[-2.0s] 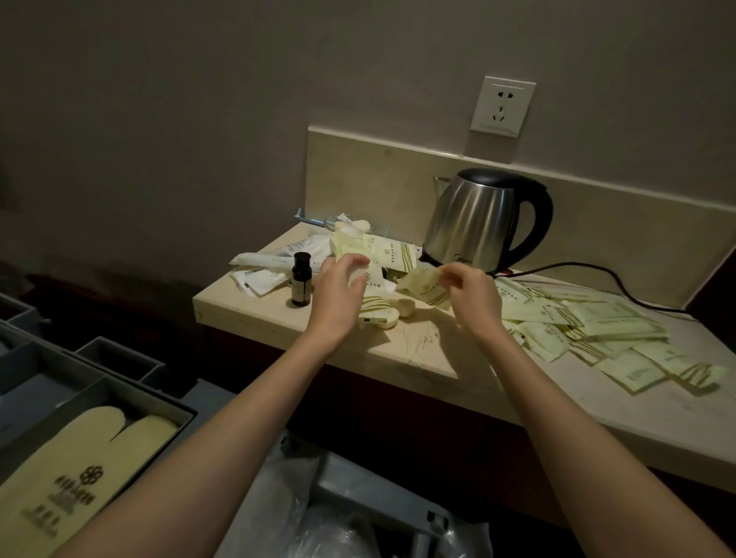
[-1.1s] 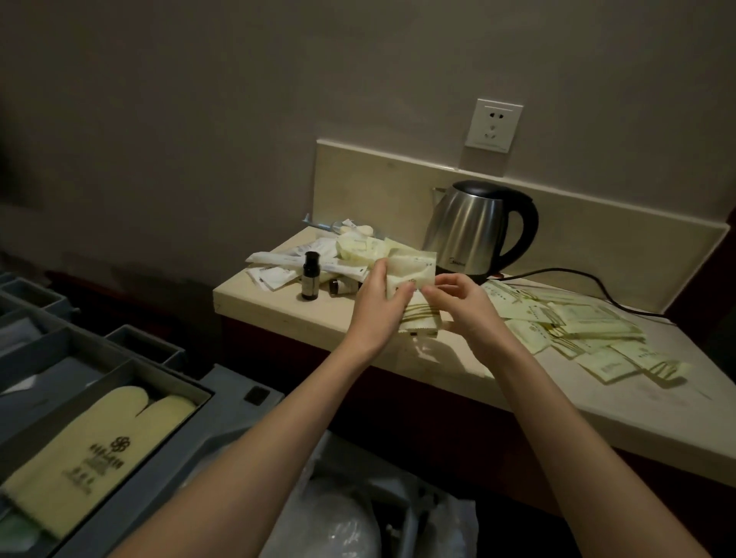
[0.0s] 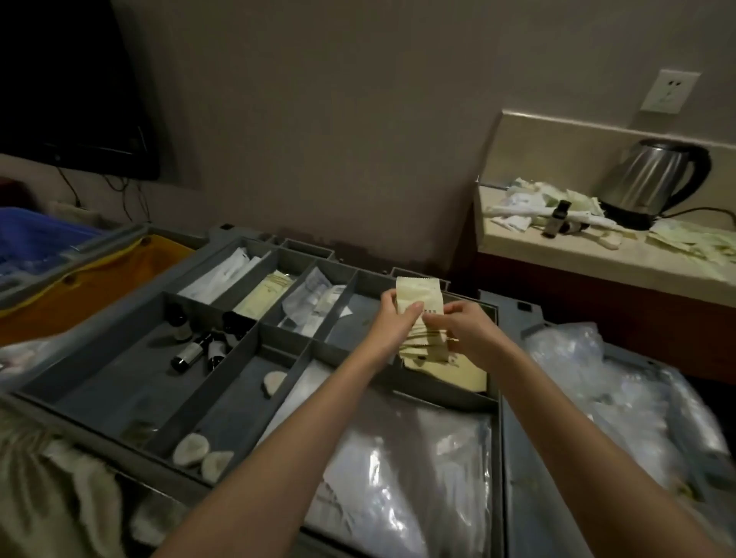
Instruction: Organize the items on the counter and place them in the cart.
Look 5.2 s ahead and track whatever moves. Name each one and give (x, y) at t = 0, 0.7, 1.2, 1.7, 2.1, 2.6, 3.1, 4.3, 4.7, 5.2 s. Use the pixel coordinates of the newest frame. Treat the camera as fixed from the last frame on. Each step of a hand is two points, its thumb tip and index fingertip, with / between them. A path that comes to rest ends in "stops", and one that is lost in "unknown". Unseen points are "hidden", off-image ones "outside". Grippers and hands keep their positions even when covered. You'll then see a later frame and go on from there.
stack of pale yellow sachets: (421, 318) (385, 317) (382, 317) (370, 312) (354, 309) stops
stack of pale yellow sachets: hidden hidden hidden hidden hidden (591, 190) (581, 190) (593, 170) (585, 167) (610, 170)
left hand: (418, 301)/(400, 290) (370, 300)/(362, 290) (366, 304)/(365, 270) (358, 296)/(365, 282) (457, 299)/(457, 283) (568, 225)/(568, 220) (567, 195)/(567, 190) (580, 173)/(573, 159) (569, 169)/(579, 165) (602, 163)/(593, 167)
right hand: (420, 318)/(424, 318) (379, 305)/(393, 304) (376, 307)/(394, 302) (401, 307)/(406, 289) (512, 308)/(517, 287) (608, 234)/(606, 225) (571, 206)/(563, 207) (601, 218)/(587, 199) (611, 203)/(598, 199) (613, 189)/(610, 179)

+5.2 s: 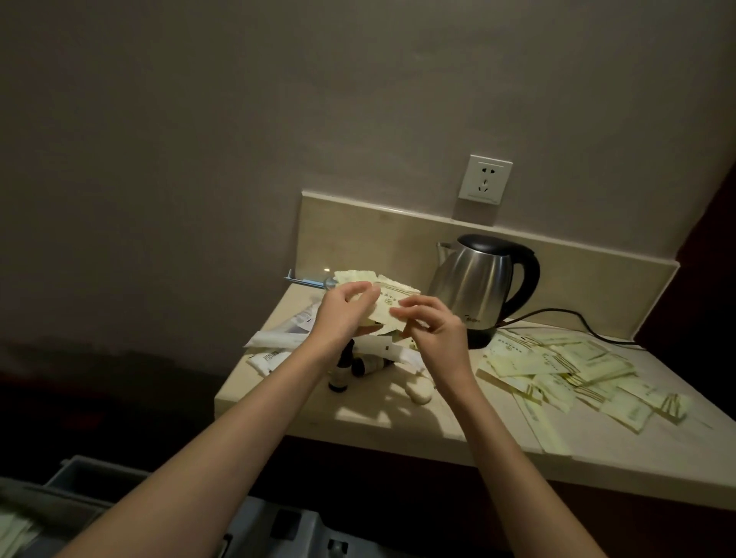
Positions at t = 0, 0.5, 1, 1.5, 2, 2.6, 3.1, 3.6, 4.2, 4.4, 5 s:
stack of pale yellow sachets: (377, 301) (336, 296) (323, 289) (411, 308) (401, 310) (413, 314) (485, 362) (467, 345) (467, 352) (478, 364) (502, 372)
left hand: (378, 284)/(376, 283) (329, 294)/(342, 272) (321, 286)/(328, 265) (421, 301)/(405, 276) (398, 304)/(383, 255) (411, 310)/(383, 277) (479, 340)/(471, 328) (459, 328)/(444, 322) (461, 329)/(434, 318) (469, 339)/(429, 324) (519, 352)/(474, 344)
right hand: (399, 322)/(390, 309) (403, 330)/(391, 308) (397, 300)/(391, 292) (427, 309)/(428, 317) (438, 356)/(441, 337) (498, 321)/(489, 316) (498, 360)/(497, 362) (507, 376)/(504, 366) (534, 341)/(530, 345) (525, 355)/(522, 362) (517, 373)/(503, 361)

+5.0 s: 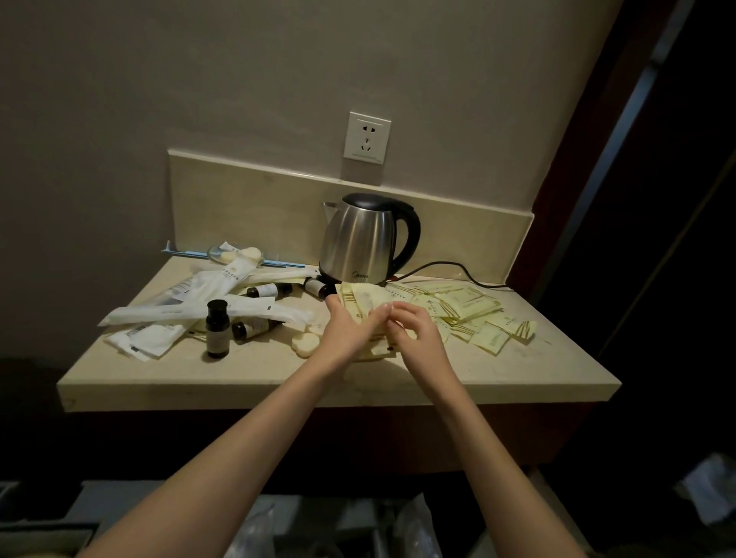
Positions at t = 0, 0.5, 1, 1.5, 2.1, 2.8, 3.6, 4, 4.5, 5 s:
stack of pale yellow sachets: (366, 313) (344, 299) (343, 298) (345, 302) (342, 309) (260, 365) outside outside outside outside
left hand: (385, 295)/(351, 294) (350, 302)/(324, 279) (350, 298)/(325, 276) (350, 299)/(322, 279) (349, 306)/(320, 286) (263, 332)/(232, 322) outside outside outside outside
right hand: (385, 314)/(374, 306) (385, 303)/(383, 293) (373, 310)/(390, 292) (395, 289)/(391, 294) (395, 299)/(393, 302) (297, 366)/(291, 360) outside outside outside outside

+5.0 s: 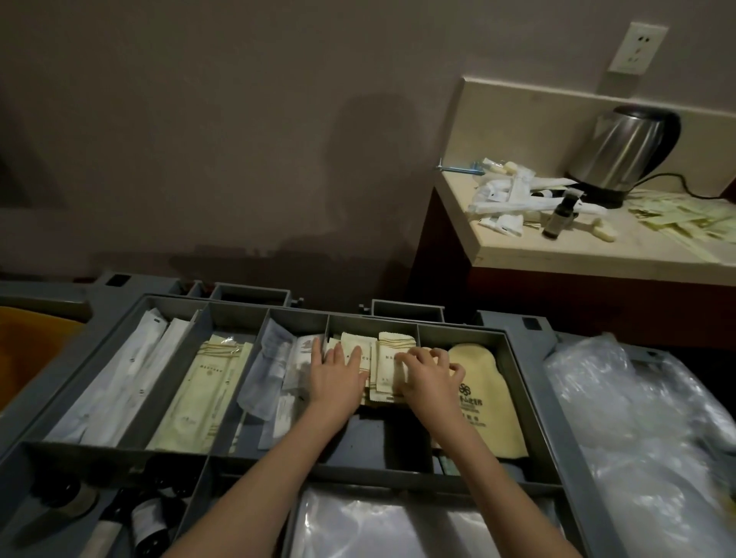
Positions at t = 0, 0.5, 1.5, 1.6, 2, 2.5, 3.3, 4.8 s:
left hand: (365, 364)/(356, 335) (378, 347)/(381, 319) outside outside outside outside outside/(732, 226) outside
right hand: (398, 377)/(395, 348) (416, 371)/(416, 339) outside outside outside outside outside outside

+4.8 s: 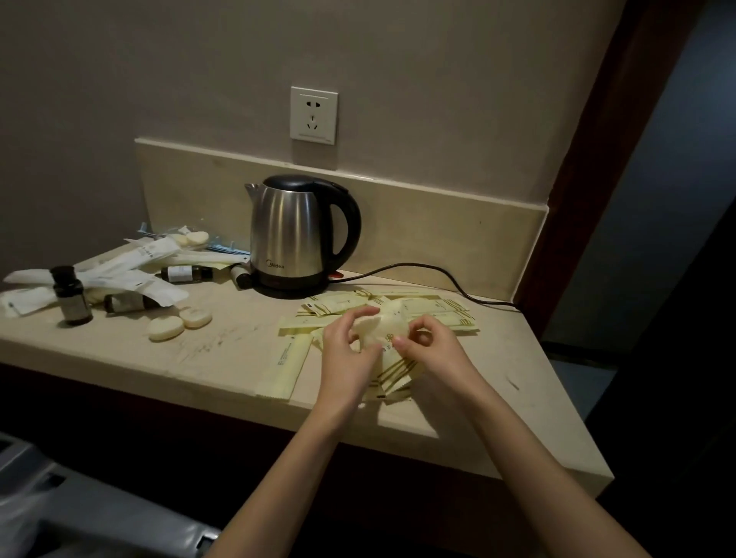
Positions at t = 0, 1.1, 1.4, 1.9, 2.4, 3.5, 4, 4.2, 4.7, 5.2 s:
bunch of pale yellow sachets: (383, 351) (294, 338) (316, 338) (366, 332) (341, 305) (329, 308) (376, 303) (377, 310) (357, 293) (353, 293)
left hand: (383, 340)/(385, 308) (282, 329)/(283, 294) (305, 330)/(307, 296) (371, 306)/(354, 295) (326, 287)/(315, 280) (316, 291)/(300, 267) (365, 281)/(377, 271) (388, 286)/(378, 275) (361, 283)/(346, 259) (357, 282)/(334, 234)
right hand: (394, 337)/(402, 337) (347, 334)/(345, 326) (371, 322)/(363, 304) (377, 346)/(369, 323) (413, 336)/(411, 324) (371, 314)/(382, 281) (397, 283)/(397, 268) (389, 289)/(390, 275) (426, 326)/(418, 315) (406, 313)/(407, 305)

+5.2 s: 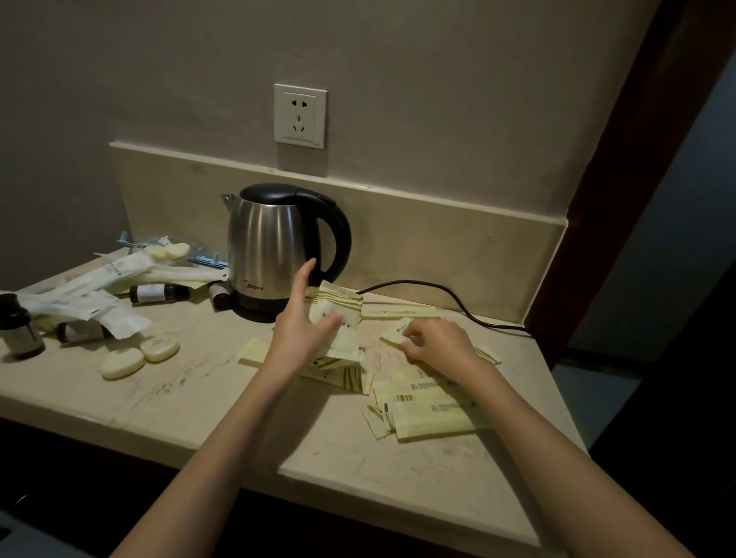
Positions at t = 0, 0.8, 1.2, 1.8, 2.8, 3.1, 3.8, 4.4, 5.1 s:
bunch of pale yellow sachets: (335, 326) (341, 340) (322, 338) (251, 317) (280, 317) (256, 320) (228, 348) (167, 436) (63, 309)
left hand: (341, 311)/(316, 256) (352, 326)/(335, 299) (320, 331)/(311, 294) (245, 313)/(234, 276) (265, 302)/(261, 278) (260, 320)/(241, 273) (226, 338)/(207, 297) (136, 402)/(148, 375) (56, 309)/(24, 267)
right hand: (400, 341)/(403, 330) (362, 358)/(353, 332) (437, 387)/(414, 366) (326, 327)/(325, 308) (305, 299)/(310, 308) (310, 317)/(307, 315) (322, 318)/(317, 311) (195, 444)/(178, 424) (180, 310)/(177, 301)

